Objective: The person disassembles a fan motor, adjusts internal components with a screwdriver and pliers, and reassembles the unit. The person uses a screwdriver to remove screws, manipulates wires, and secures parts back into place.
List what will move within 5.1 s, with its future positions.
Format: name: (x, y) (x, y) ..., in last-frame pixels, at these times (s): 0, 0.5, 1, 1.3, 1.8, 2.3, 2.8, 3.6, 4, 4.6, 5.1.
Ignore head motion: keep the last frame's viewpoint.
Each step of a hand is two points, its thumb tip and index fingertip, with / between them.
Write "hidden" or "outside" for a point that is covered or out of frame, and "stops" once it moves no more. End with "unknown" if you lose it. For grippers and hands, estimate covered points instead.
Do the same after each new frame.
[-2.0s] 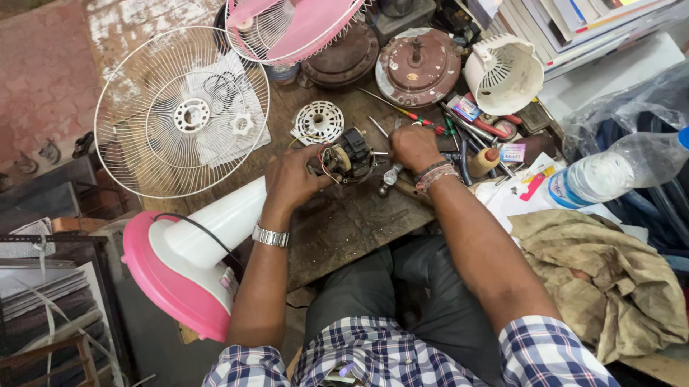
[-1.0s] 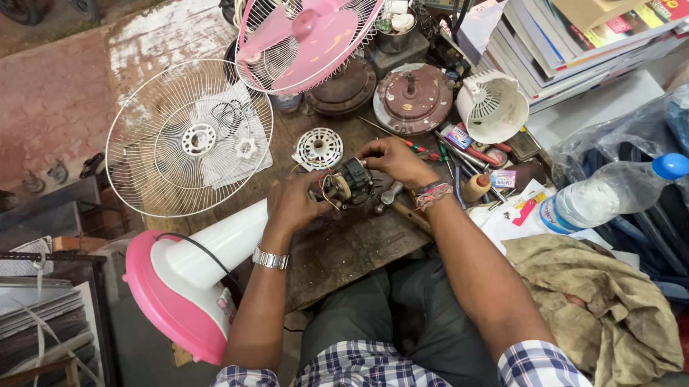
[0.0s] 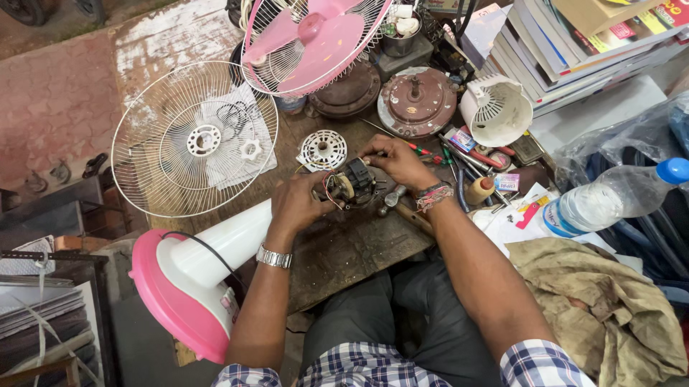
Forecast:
left hand: (336, 209)/(329, 176) (336, 208)/(331, 177) (336, 209)/(332, 177) (336, 207)/(331, 174) (336, 208)/(331, 175) (335, 208)/(331, 176) (334, 206)/(331, 175) (324, 193)/(331, 176) (329, 183)/(327, 175) stops
right hand: (367, 164)/(362, 159) (367, 161)/(362, 158) (368, 163)/(362, 159) (368, 164)/(361, 161) (366, 165)/(363, 162) (384, 165)/(383, 159) (380, 215)/(372, 158) (347, 218)/(362, 160) stops

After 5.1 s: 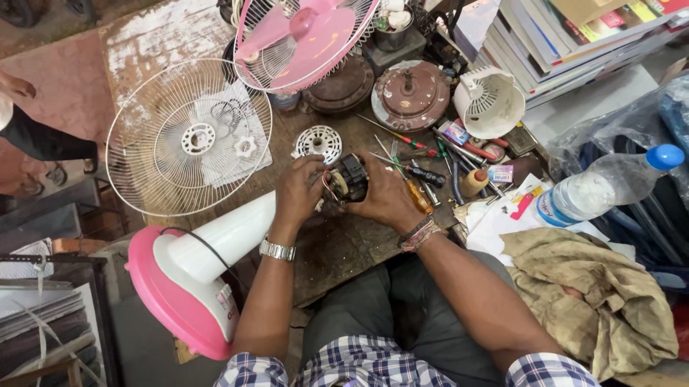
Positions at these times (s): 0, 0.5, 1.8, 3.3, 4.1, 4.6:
black-handled screwdriver: (416, 172) (416, 172) (416, 172) (416, 166) (378, 161) (423, 174)
left hand: (326, 176)/(323, 168) (325, 174)/(322, 170) (373, 179)/(368, 173) (363, 196)/(335, 158) (351, 205)/(331, 164) (352, 192)/(330, 167)
right hand: (344, 209)/(358, 153) (345, 210)/(358, 151) (376, 179)/(373, 146) (416, 177)/(420, 165) (369, 181)/(370, 164) (421, 187)/(433, 174)

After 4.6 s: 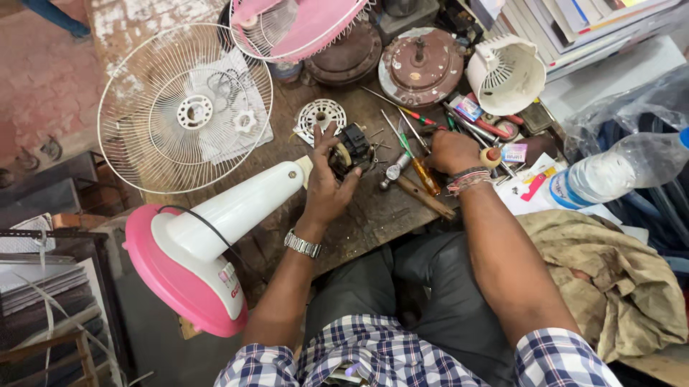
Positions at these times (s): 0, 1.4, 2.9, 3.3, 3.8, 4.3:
amber-handled screwdriver: (415, 161) (376, 154) (267, 201) stops
left hand: (358, 168)/(336, 140) (371, 180)/(365, 163) (252, 227)/(245, 199) (250, 227)/(242, 198) (249, 227)/(242, 198) (255, 225)/(249, 198)
right hand: (427, 164)/(440, 151) (383, 140)/(374, 146) (351, 173)/(356, 113) stops

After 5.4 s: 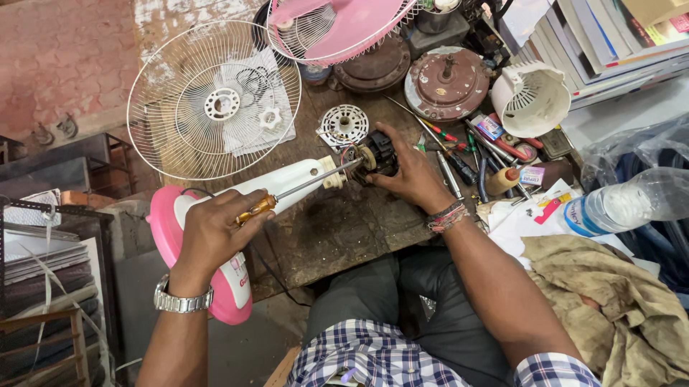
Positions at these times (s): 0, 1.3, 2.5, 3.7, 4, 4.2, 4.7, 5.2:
amber-handled screwdriver: (281, 197) (285, 200) (283, 195) (283, 191) (282, 185) (281, 183) stops
left hand: (265, 216)/(264, 192) (268, 217)/(261, 201) (268, 216)/(254, 197) (233, 200)/(240, 201) (224, 196)/(226, 191) (235, 182)/(230, 178) (223, 187)/(234, 180) (228, 190)/(224, 184)

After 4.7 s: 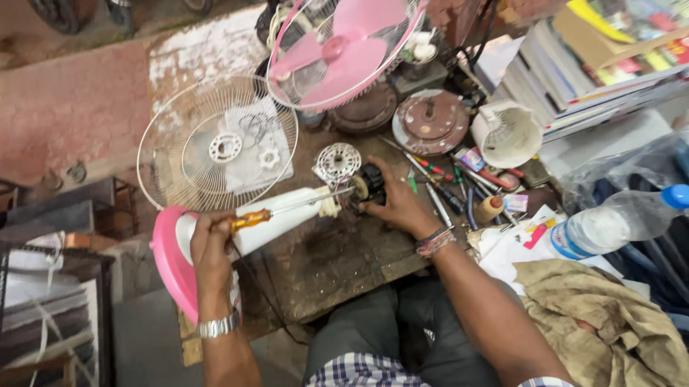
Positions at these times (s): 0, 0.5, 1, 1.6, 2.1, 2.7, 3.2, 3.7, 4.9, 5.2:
amber-handled screwdriver: (274, 212) (276, 212) (277, 213) (282, 207) (277, 211) (276, 210) (276, 227) (334, 263) (351, 232) (351, 232)
left hand: (222, 220)/(233, 214) (227, 223)/(224, 217) (226, 218)/(227, 221) (238, 218)/(236, 213) (227, 213)/(232, 216) (227, 225)/(221, 209) (232, 235)/(227, 232) (303, 261)/(300, 261) (364, 194)/(362, 181) (368, 196)/(359, 189)

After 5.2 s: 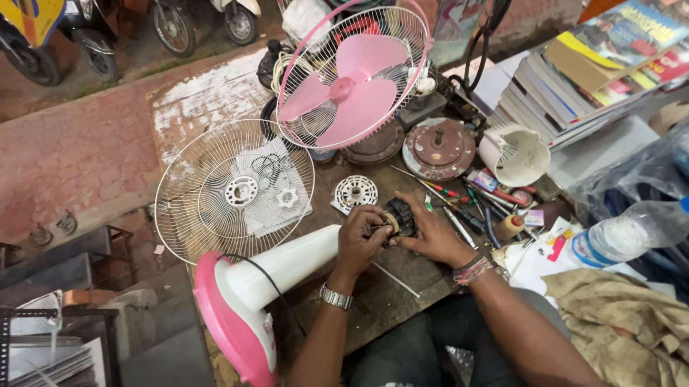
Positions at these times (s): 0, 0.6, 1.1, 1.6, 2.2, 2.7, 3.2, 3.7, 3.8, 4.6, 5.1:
black fan motor: (396, 218) (398, 218) (394, 222) (395, 212) (388, 215) (386, 216) (388, 212) (386, 216) (385, 217) (385, 218) (380, 212)
left hand: (389, 228)/(379, 221) (385, 227)/(382, 220) (379, 226)/(376, 221) (371, 264)/(369, 260) (449, 230)/(444, 225) (438, 237)/(431, 226) (378, 233)/(370, 213) (358, 217)/(347, 207) (355, 217)/(335, 203) (328, 233)/(330, 217) (324, 234)/(317, 209)
right hand: (393, 245)/(397, 189) (393, 244)/(401, 188) (392, 248)/(396, 194) (394, 235)/(401, 182) (386, 238)/(389, 185) (386, 238)/(388, 186) (387, 238)/(390, 185) (386, 240)/(388, 186) (386, 240)/(388, 187) (379, 230)/(390, 192) (382, 231)/(391, 185)

